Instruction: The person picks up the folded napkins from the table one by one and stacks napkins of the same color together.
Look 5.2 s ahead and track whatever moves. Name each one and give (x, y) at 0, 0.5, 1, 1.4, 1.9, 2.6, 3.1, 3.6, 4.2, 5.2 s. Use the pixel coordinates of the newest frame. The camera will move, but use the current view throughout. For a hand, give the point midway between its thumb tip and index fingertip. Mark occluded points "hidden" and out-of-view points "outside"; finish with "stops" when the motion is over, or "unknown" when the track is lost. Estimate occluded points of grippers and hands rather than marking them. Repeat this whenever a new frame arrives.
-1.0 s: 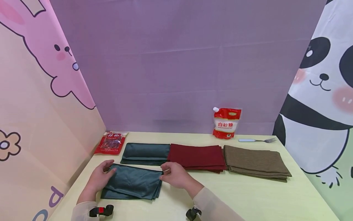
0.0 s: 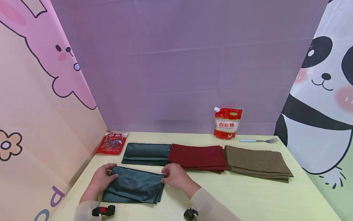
folded teal satin napkin: (134, 185) (134, 186) (135, 185) (137, 182) (139, 179) (140, 174) (142, 168) (142, 165) (145, 161) (147, 154)
left hand: (127, 167) (126, 169) (126, 169) (125, 166) (127, 163) (127, 158) (126, 153) (128, 152) (131, 150) (137, 145)
right hand: (169, 174) (169, 178) (170, 176) (170, 171) (171, 165) (171, 160) (176, 154) (176, 155) (176, 153) (174, 148)

